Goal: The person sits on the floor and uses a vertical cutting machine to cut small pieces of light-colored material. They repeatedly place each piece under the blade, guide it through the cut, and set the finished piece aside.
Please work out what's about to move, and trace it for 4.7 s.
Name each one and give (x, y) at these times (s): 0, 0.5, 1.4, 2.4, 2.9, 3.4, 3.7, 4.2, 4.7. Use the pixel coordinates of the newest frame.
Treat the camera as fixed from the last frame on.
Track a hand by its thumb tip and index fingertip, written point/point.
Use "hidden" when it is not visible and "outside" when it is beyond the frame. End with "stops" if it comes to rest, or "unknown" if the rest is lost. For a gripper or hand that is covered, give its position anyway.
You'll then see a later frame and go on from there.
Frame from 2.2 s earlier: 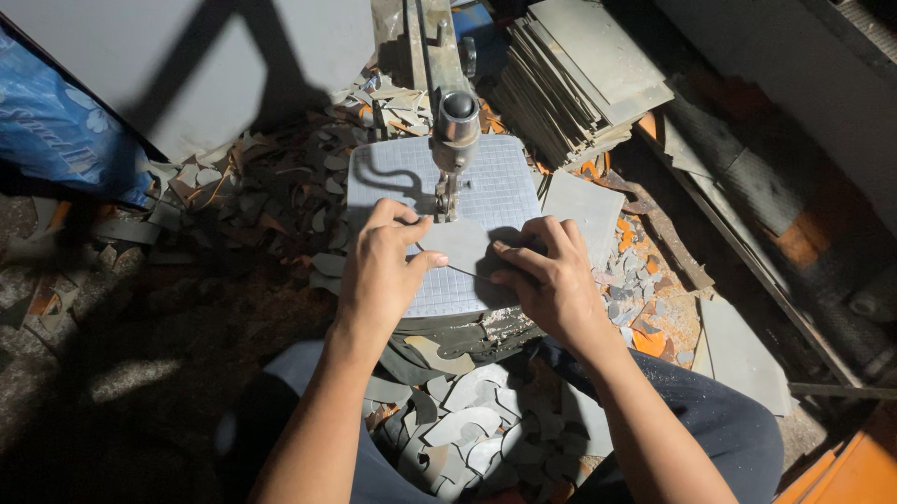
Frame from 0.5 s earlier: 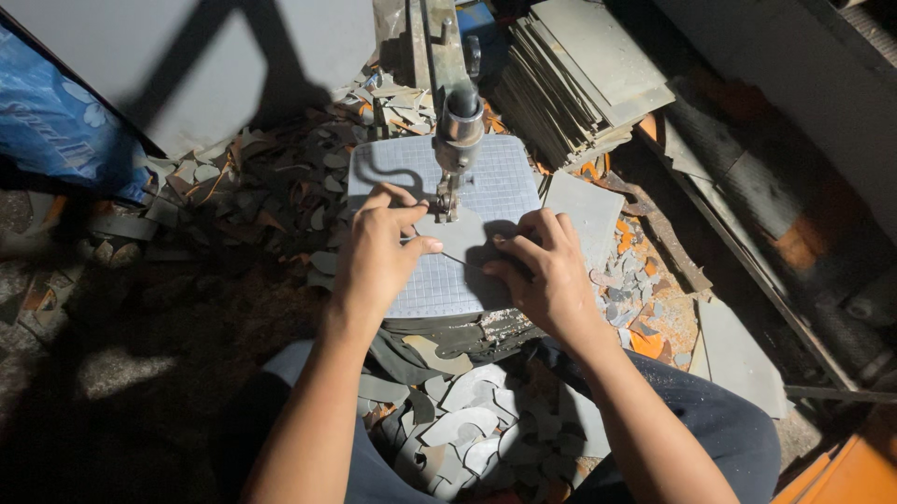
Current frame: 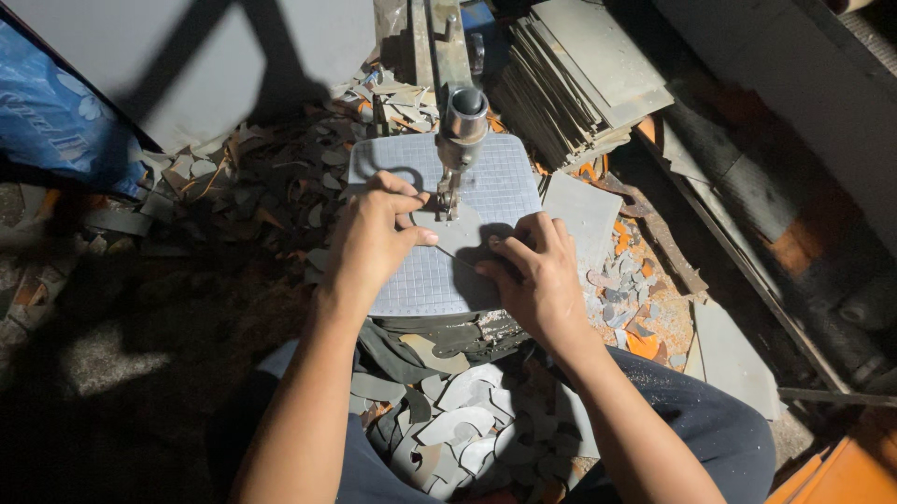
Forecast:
left hand: (433, 241)/(422, 200) (454, 250)/(419, 214) (461, 246)/(422, 196) (451, 249)/(425, 210) (451, 246)/(423, 201) (449, 242)/(422, 206) (448, 239)/(424, 195) stops
right hand: (482, 268)/(492, 241) (475, 268)/(493, 241) (464, 264)/(497, 238) (490, 285)/(509, 265) (491, 279)/(507, 265) (487, 280)/(505, 264) (485, 276)/(502, 264) (466, 275)/(489, 269) (460, 275)/(484, 269)

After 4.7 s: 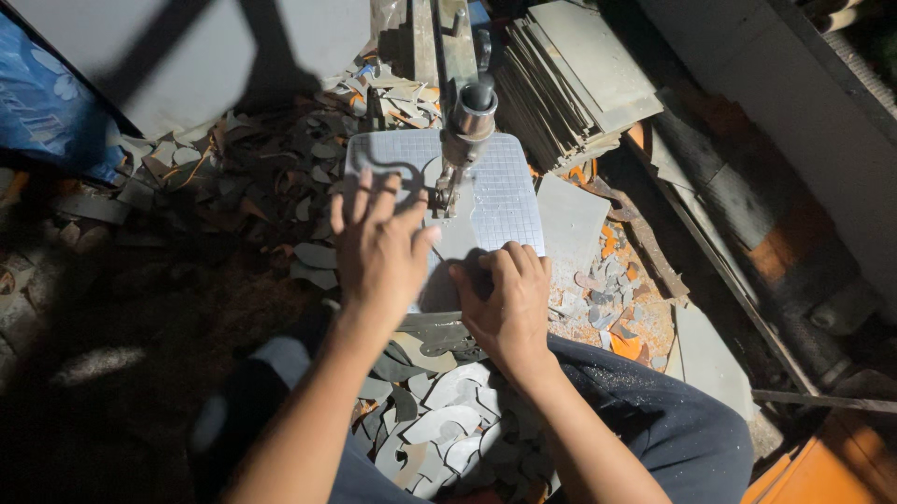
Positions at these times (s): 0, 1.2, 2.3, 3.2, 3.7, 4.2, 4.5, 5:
curved gray sheet piece: (454, 232) (448, 233) (449, 236) (445, 227) (443, 228) (440, 221) (440, 215) (438, 209)
left hand: (439, 230)/(422, 200) (442, 246)/(423, 206) (447, 247)/(420, 215) (461, 261)/(422, 208) (448, 261)/(420, 208) (431, 255)/(414, 209) (422, 245)/(410, 206) (414, 231)/(401, 204)
right hand: (457, 271)/(481, 266) (459, 295)/(451, 261) (506, 204)/(493, 169) (484, 198)/(479, 184) (487, 204)/(481, 186) (489, 208)/(489, 195) (488, 213)/(491, 202) (487, 218)/(495, 210)

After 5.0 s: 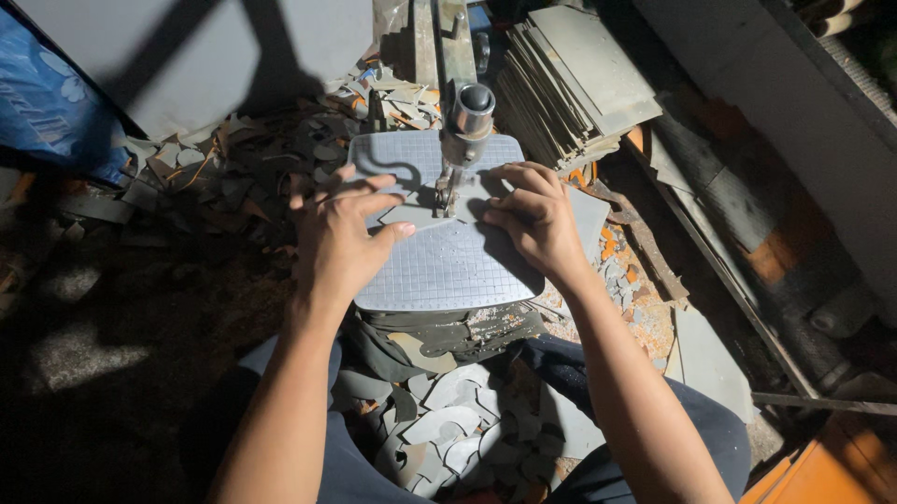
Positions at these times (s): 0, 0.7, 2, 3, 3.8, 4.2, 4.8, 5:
curved gray sheet piece: (437, 210) (437, 203) (510, 339) hidden hidden hidden hidden hidden
long tapered gray sheet piece: hidden hidden hidden hidden (449, 341) (468, 273) (464, 262) (462, 267)
left hand: (413, 232)/(400, 205) (410, 211)/(388, 192) (327, 157)/(314, 150) (333, 174)/(325, 163) (355, 189)/(348, 195) (423, 292)/(410, 266) (426, 269)/(406, 227) (426, 274)/(407, 241)
right hand: (486, 219)/(494, 212) (484, 224)/(498, 217) (556, 385)/(576, 354) (330, 305)/(335, 281) (499, 390)/(476, 364) (463, 327)/(465, 289) (492, 292)/(496, 256) (498, 293)/(497, 253)

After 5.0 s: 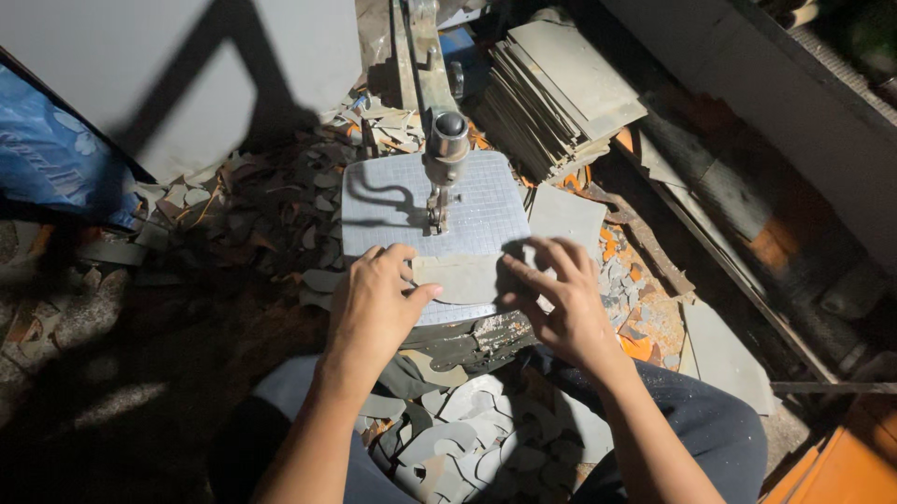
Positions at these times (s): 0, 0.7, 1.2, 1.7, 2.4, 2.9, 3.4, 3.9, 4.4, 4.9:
long tapered gray sheet piece: (469, 277) (481, 222) (476, 212) (474, 211) (474, 206) (475, 204) (475, 200) (474, 195) stops
left hand: (435, 287)/(414, 256) (428, 257)/(423, 247) (427, 250)/(423, 244) (427, 248)/(421, 243) (429, 245)/(409, 242) (427, 241)/(409, 240) (428, 236)/(414, 235) (428, 235)/(412, 230) (426, 233)/(408, 225) (422, 229)/(404, 229)
right hand: (507, 301)/(502, 261) (479, 253)/(495, 199) (480, 244)/(492, 191) (478, 242)/(490, 189) (478, 236)/(489, 184) (478, 233)/(490, 183) (476, 229)/(489, 178) (475, 226)/(488, 175) (475, 221)/(488, 171) (475, 218)/(486, 168)

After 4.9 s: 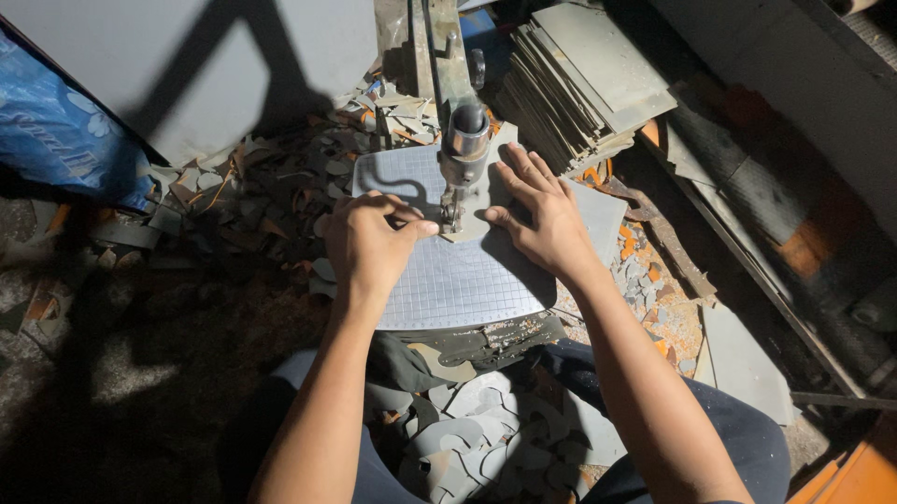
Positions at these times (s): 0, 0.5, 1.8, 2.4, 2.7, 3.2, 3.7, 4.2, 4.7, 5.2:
long tapered gray sheet piece: (484, 188) (484, 185) (493, 169) (503, 270) (484, 278) (481, 269) (469, 274) (473, 264) (474, 263) (477, 271)
small triangular gray offcut: hidden hidden (428, 209) (391, 176) stops
left hand: (430, 227)/(411, 226) (430, 222)/(414, 218) (414, 202)/(401, 203) (426, 281)/(414, 274) (436, 281)/(421, 268) (426, 259)/(417, 247) (404, 264)/(398, 252) (445, 276)/(419, 235) (446, 278)/(419, 238) (438, 290)/(404, 251)
right hand: (485, 217)/(498, 164) (481, 214)/(496, 162) (479, 197)/(492, 146) (489, 296)/(526, 259) (505, 301)/(521, 253) (522, 300)/(536, 236) (528, 300)/(538, 261) (516, 295)/(505, 259) (521, 292)/(514, 246) (542, 293)/(564, 260)

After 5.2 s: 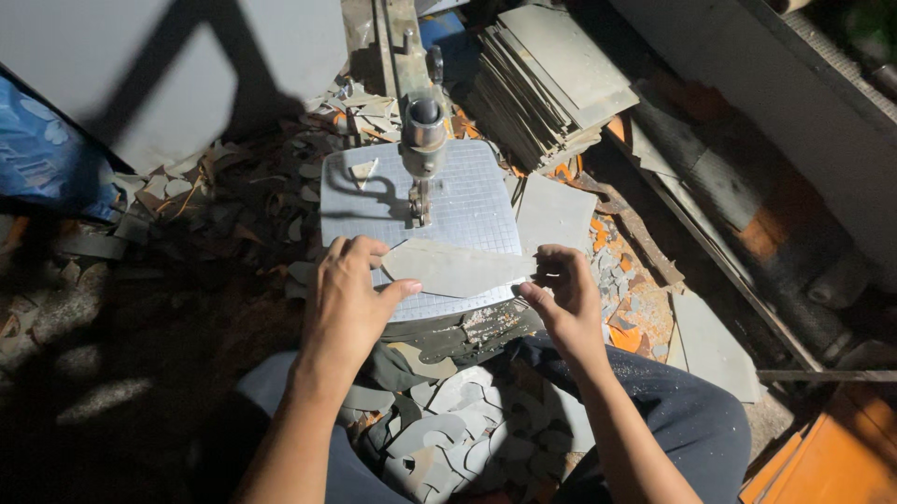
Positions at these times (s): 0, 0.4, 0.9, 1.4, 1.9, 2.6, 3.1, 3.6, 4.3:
long tapered gray sheet piece: (454, 267) (444, 273) (444, 305) (457, 282) (468, 262) (471, 249) (469, 248) (468, 245) (472, 240)
left hand: (415, 287)/(381, 250) (411, 305)/(370, 280) (442, 397)/(422, 315) (452, 340)/(445, 272) (410, 293)/(414, 257) (416, 286)/(412, 247) (420, 286)/(411, 243) (427, 289)/(411, 242) (432, 287)/(415, 239)
right hand: (518, 287)/(538, 254) (482, 313)/(486, 270) (460, 328)/(463, 285) (500, 291)/(475, 262) (496, 292)/(476, 259) (497, 279)/(474, 247) (495, 279)/(472, 247) (491, 275)/(472, 244) (495, 266)/(476, 235)

